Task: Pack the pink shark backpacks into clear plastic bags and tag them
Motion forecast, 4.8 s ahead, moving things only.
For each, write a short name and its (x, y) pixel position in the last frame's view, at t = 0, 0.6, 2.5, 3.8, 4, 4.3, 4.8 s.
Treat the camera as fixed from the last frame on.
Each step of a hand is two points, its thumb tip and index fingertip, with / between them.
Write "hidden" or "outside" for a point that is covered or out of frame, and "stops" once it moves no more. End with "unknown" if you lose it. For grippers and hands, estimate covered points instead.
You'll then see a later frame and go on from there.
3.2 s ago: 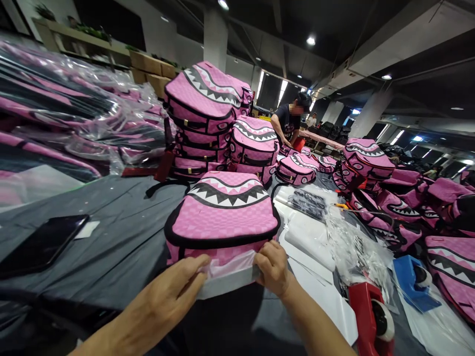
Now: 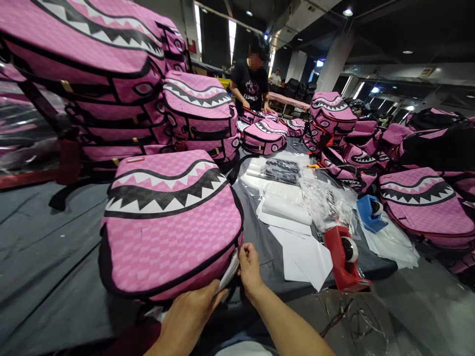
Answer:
pink shark backpack: (172, 225) (176, 227) (190, 218) (195, 217) (196, 218) (195, 217) (191, 217)
white tissue wrapping strip: (229, 274) (199, 303) (243, 266) (247, 261) stops
left hand: (217, 293)/(215, 296) (143, 324)/(173, 311) (232, 286)/(230, 278) (238, 285)/(239, 276) (236, 286)/(240, 273) (235, 286)/(238, 272) (223, 290)/(238, 273)
right hand: (243, 246)/(243, 255) (211, 298)/(225, 281) (372, 283)/(371, 291) (230, 279)/(228, 283) (224, 280)/(226, 275) (232, 290)/(231, 290) (251, 277)/(244, 264)

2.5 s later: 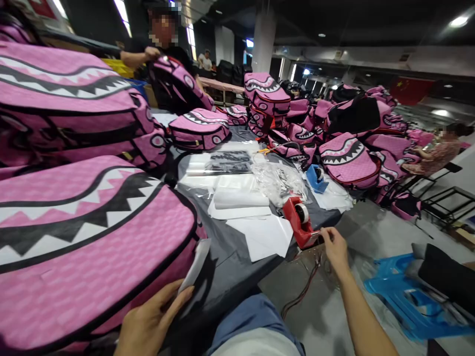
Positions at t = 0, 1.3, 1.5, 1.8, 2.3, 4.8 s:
left hand: (186, 292)/(186, 286) (189, 288)/(193, 279) (187, 290)/(192, 276) (186, 291)/(190, 276) (177, 301)/(195, 276) unknown
right hand: (318, 228)/(320, 234) (182, 287)/(185, 292) (176, 291)/(182, 285) (186, 296)/(188, 296) (208, 273)/(200, 265) (222, 305)/(223, 307)

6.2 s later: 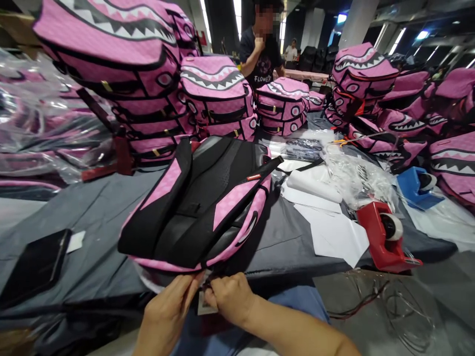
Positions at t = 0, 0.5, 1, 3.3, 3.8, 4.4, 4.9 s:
translucent white tissue sheet: hidden hidden hidden (332, 227) (326, 225) (288, 257) (281, 285)
right hand: (201, 290)/(211, 290) (212, 274)/(221, 278) (212, 283)/(216, 283) (338, 235)/(337, 229) (329, 225)/(331, 229) (295, 272)/(293, 278) (297, 269)/(271, 238)

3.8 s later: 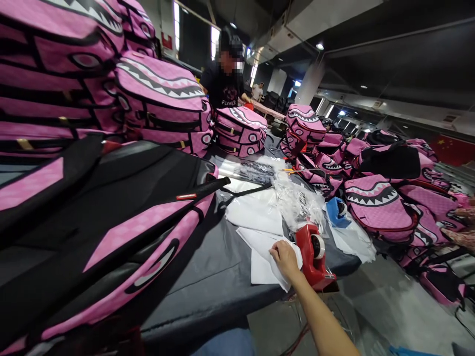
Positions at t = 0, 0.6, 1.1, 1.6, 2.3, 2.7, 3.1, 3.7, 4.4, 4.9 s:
translucent white tissue sheet: (269, 249) (216, 295) (195, 338) (181, 344) (167, 342) (147, 350) (158, 345) (153, 336) (121, 350) outside
right hand: (272, 249)/(273, 254) (221, 314)/(219, 323) (220, 308)/(198, 273) (189, 307)/(198, 310) (126, 327)/(117, 341) (97, 335)/(100, 344) (103, 325)/(115, 334) (141, 302)/(150, 299) (108, 305)/(120, 316) (71, 330)/(67, 341)

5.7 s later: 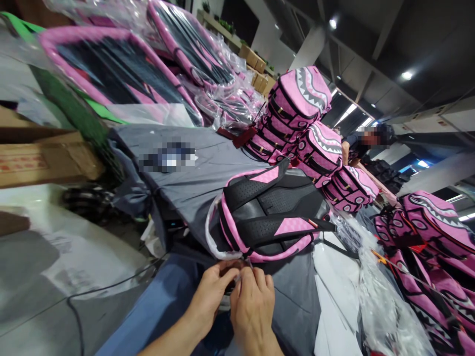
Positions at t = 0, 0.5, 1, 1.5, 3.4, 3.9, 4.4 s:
translucent white tissue sheet: (239, 280) (241, 284) (236, 301) (236, 297) hidden (250, 273) (244, 275)
black and red hang tag: (225, 302) (225, 299) (225, 297) (225, 295) hidden (235, 331) (235, 331)
right hand: (243, 278)/(235, 274) (250, 266)/(248, 267) (238, 274)/(238, 276) (250, 270)/(241, 275) outside (260, 282)/(253, 292) (253, 265)/(249, 273)

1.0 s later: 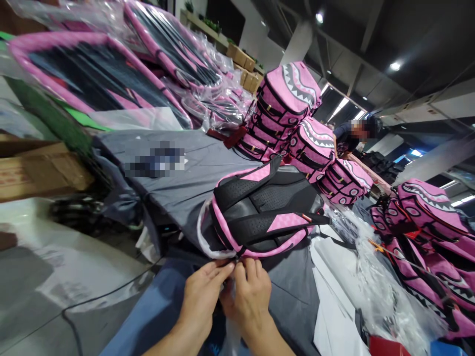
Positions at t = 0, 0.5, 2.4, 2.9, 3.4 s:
translucent white tissue sheet: (231, 297) (231, 293) hidden (244, 269) (239, 271)
black and red hang tag: (219, 294) (219, 292) hidden (232, 326) (232, 326)
right hand: (233, 270)/(232, 272) (243, 265)/(236, 272) outside (253, 277)/(248, 287) (248, 261)/(245, 269)

